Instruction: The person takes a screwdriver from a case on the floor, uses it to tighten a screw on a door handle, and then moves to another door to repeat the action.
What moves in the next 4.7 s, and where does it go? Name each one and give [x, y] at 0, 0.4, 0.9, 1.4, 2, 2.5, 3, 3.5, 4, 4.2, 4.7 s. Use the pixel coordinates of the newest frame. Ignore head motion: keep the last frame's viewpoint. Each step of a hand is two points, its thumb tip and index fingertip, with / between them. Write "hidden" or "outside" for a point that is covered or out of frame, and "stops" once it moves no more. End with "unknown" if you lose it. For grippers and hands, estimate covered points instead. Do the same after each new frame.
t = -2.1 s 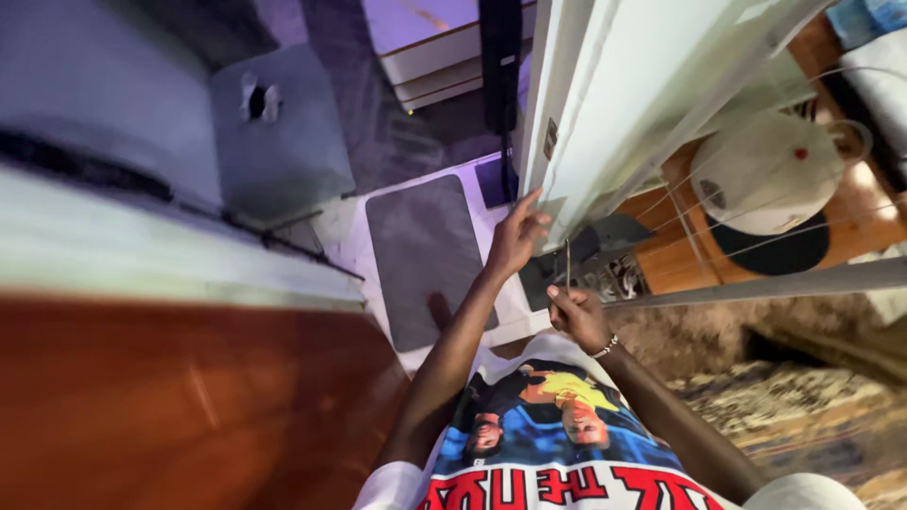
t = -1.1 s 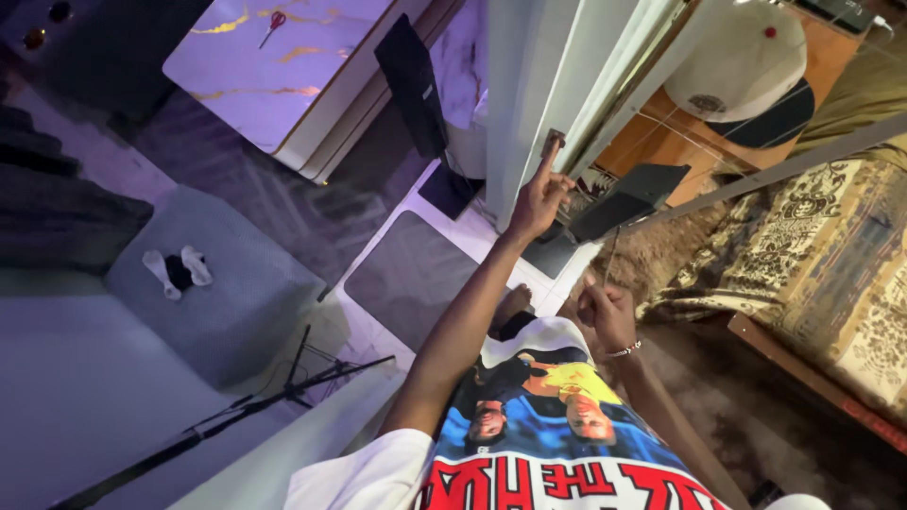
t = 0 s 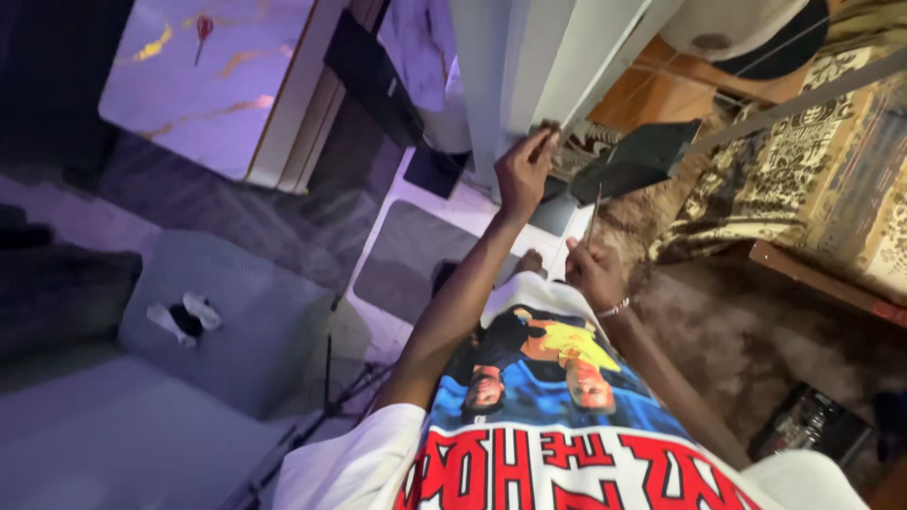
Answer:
yellow-handled screwdriver: [588, 241] [558, 255] [540, 268] [549, 290] [592, 319] [590, 350] [517, 292] [429, 233] [389, 205] [367, 183] [297, 162]
reddish-brown wooden door with metal handle: outside outside outside outside outside outside outside [620, 410] [595, 349] [585, 344] [483, 352]
left hand: [554, 142]/[549, 129] [552, 136]/[551, 135] [558, 186]/[559, 139] [574, 257]/[574, 284] [619, 319]/[608, 327] [613, 356]/[600, 361] [536, 295]/[529, 302] [438, 236]/[435, 243] [404, 203]/[404, 213] [383, 181]/[383, 195] [293, 167]/[301, 172]
right hand: [571, 241]/[571, 268] [544, 254]/[538, 279] [524, 263]/[512, 288] [540, 286]/[524, 297] outside outside [806, 407]/[804, 413] [657, 223]/[663, 230] [549, 172]/[556, 184] [538, 157]/[545, 172] [494, 158]/[498, 181]

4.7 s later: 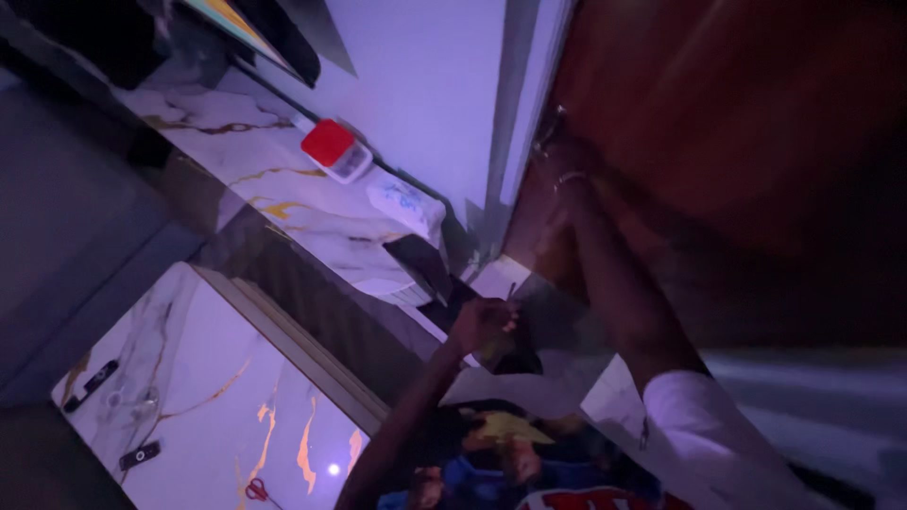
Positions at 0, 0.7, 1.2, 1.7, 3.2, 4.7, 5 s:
yellow-handled screwdriver: [502, 315] [506, 267] [533, 239] [525, 234] [493, 309] hidden hidden
reddish-brown wooden door with metal handle: [723, 170] [726, 165] [717, 132] [724, 82] [703, 180] [716, 128] [740, 100]
left hand: [507, 317]/[512, 315] [511, 265]/[517, 266] [538, 229]/[542, 233] [539, 219]/[537, 228] [507, 302]/[512, 305] [528, 245]/[530, 250] [546, 223]/[546, 228]
right hand: [537, 149]/[552, 154] [546, 147]/[556, 151] [532, 151]/[540, 152] [525, 152]/[533, 157] [542, 144]/[548, 142] [528, 153]/[537, 154] [536, 132]/[545, 134]

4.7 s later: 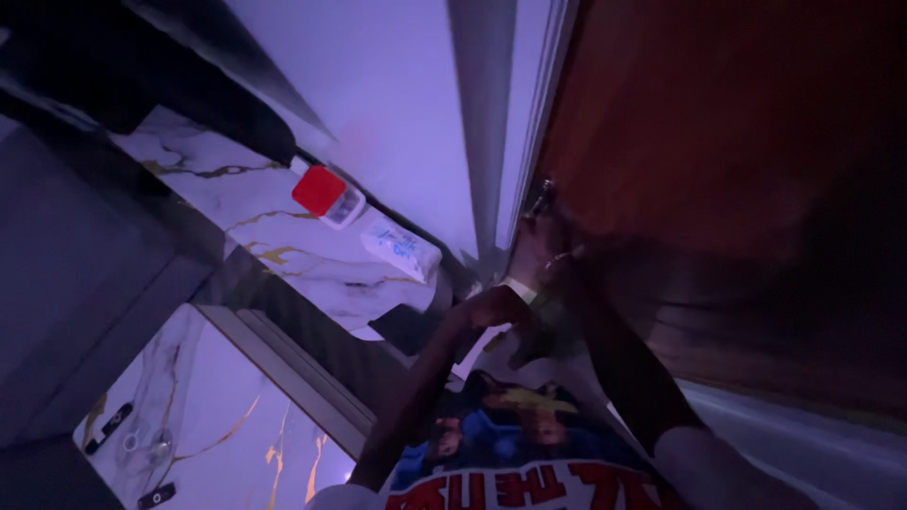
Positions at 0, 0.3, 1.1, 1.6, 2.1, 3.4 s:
yellow-handled screwdriver: hidden hidden [609, 193] [674, 93] [713, 32] outside
reddish-brown wooden door with metal handle: [723, 205] [747, 181] [843, 105] outside outside outside
left hand: [522, 324]/[525, 327] [540, 301]/[541, 303] [619, 174]/[622, 188] [690, 67]/[691, 83] [731, 9]/[725, 29] outside
right hand: [524, 217]/[533, 217] [530, 198]/[541, 198] [616, 87]/[624, 95] [737, 18]/[740, 29] outside outside

